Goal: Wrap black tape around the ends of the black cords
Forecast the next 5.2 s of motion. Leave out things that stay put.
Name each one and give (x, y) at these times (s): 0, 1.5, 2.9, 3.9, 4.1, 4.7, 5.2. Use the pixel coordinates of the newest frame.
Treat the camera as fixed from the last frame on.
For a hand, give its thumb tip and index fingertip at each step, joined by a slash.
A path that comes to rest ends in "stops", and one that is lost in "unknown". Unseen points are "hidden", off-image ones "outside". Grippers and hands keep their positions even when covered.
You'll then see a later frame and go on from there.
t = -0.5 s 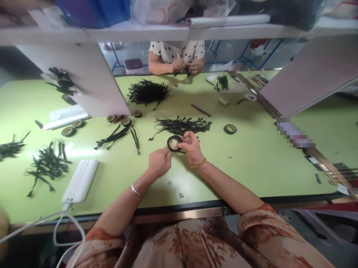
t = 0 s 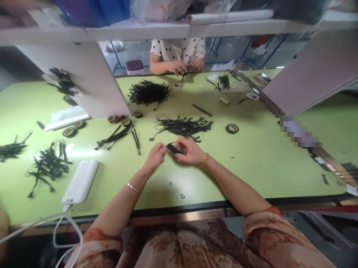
black tape roll: (174, 149) (177, 159) (177, 151) (179, 153) (178, 147) stops
black cord: hidden hidden hidden (174, 151) (183, 152) (168, 141) (171, 145)
right hand: (176, 156)/(177, 151) (179, 153)/(172, 152) (177, 158)/(176, 146) (177, 152)/(174, 146) (177, 145)/(178, 139) (180, 153)/(177, 144) (178, 154)/(177, 142)

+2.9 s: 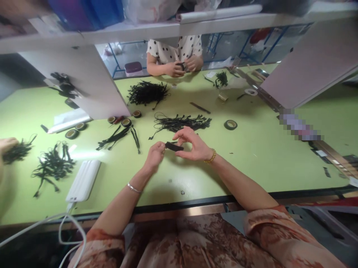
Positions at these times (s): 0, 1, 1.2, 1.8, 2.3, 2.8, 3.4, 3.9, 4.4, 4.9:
black tape roll: (175, 147) (177, 149) (175, 144) (173, 144) (176, 145) (176, 155) (176, 140) (175, 144) (176, 148) (177, 153)
black cord: hidden (172, 148) (182, 148) (166, 138) (169, 142) (171, 145) (173, 149) (167, 142) stops
right hand: (175, 154)/(174, 142) (175, 149)/(172, 144) (175, 142)/(175, 136) (178, 150)/(174, 141) (177, 150)/(175, 139) (173, 147)/(171, 149) (176, 142)/(182, 132) (182, 150)/(178, 143) (178, 153)/(175, 146) (174, 136)/(173, 145)

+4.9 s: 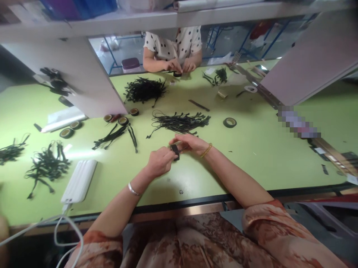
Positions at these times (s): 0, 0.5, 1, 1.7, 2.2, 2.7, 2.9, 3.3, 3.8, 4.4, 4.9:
black tape roll: (175, 152) (176, 141) (171, 147) (174, 152) (175, 140) (170, 145) (170, 143) (171, 145) (174, 141) (171, 146) (173, 147)
left hand: (174, 156)/(173, 158) (171, 149)/(168, 155) (165, 140)/(160, 147) (172, 152)/(169, 156) (170, 147)/(166, 155) (165, 140)/(160, 148) (165, 143)/(164, 147) (168, 148)/(167, 152) (170, 151)/(170, 152) (164, 140)/(159, 148) (172, 151)/(170, 155)
right hand: (173, 135)/(171, 144) (179, 139)/(181, 130) (177, 151)/(177, 142) (167, 143)/(170, 144) (177, 138)/(182, 131) (170, 146)/(173, 138) (176, 129)/(170, 135) (170, 135)/(170, 138) (174, 139)/(181, 133) (170, 146)/(174, 142) (168, 142)/(170, 139)

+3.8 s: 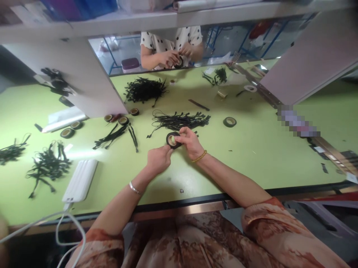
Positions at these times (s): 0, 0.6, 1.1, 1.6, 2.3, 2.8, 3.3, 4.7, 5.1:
black cord: (166, 138) (165, 139) hidden hidden (176, 148) (173, 147) hidden (167, 148) (175, 151)
left hand: (171, 151)/(170, 151) (165, 139)/(159, 147) (172, 150)/(171, 155) (171, 148)/(167, 157) (175, 150)/(168, 160) (171, 149)/(171, 151) (170, 148)/(169, 154) (170, 149)/(169, 150) (174, 152)/(172, 156)
right hand: (174, 138)/(181, 133) (170, 145)/(174, 141) (168, 141)/(170, 139) (176, 135)/(184, 130) (172, 135)/(167, 137) (172, 137)/(175, 131) (175, 134)/(181, 132) (169, 140)/(171, 138) (175, 134)/(181, 130)

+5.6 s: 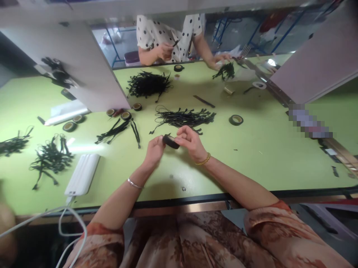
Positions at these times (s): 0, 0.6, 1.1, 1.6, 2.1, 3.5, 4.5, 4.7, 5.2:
black tape roll: (171, 141) (176, 141) (183, 139) (176, 142) (177, 148) (176, 151) (171, 151) stops
black cord: (166, 136) (172, 146) (183, 153) (166, 137) (170, 140) (172, 143) (163, 137) (161, 136) (167, 145)
left hand: (165, 134)/(164, 145) (174, 146)/(173, 149) (182, 155)/(179, 158) (164, 140)/(166, 140) (167, 143)/(168, 143) (170, 143)/(166, 150) (163, 131)/(164, 141) (163, 131)/(164, 142) (167, 133)/(172, 149)
right hand: (175, 138)/(180, 134) (173, 132)/(172, 136) (178, 132)/(183, 128) (175, 131)/(178, 136) (172, 142)/(172, 142) (169, 148)/(173, 148) (163, 150)/(164, 147) (173, 136)/(171, 137) (170, 138)/(173, 141)

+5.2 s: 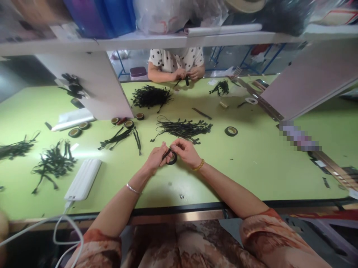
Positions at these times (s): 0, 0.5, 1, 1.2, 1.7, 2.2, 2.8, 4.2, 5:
black cord: (167, 153) (168, 153) (170, 147) (170, 150) (172, 149) (169, 142) (125, 133) hidden hidden
black cord: hidden hidden hidden hidden hidden hidden hidden (179, 136) (171, 149)
pair of taped black cords: (137, 140) (137, 140) (137, 140) (137, 140) (137, 140) (137, 140) (131, 132) (127, 137) (127, 137)
left hand: (168, 141)/(172, 157) (174, 150)/(170, 157) (169, 149)/(169, 156) (171, 152)/(170, 158) (171, 149)/(172, 154) (165, 147)/(165, 151) (132, 141)/(133, 137) (166, 146)/(167, 138) (167, 148)/(167, 149)
right hand: (170, 146)/(173, 149) (169, 147)/(174, 151) (172, 145)/(172, 145) (172, 147)/(174, 149) (173, 145)/(174, 147) (177, 140)/(177, 140) (186, 139)/(185, 139) (186, 131)/(181, 135) (173, 150)/(174, 149)

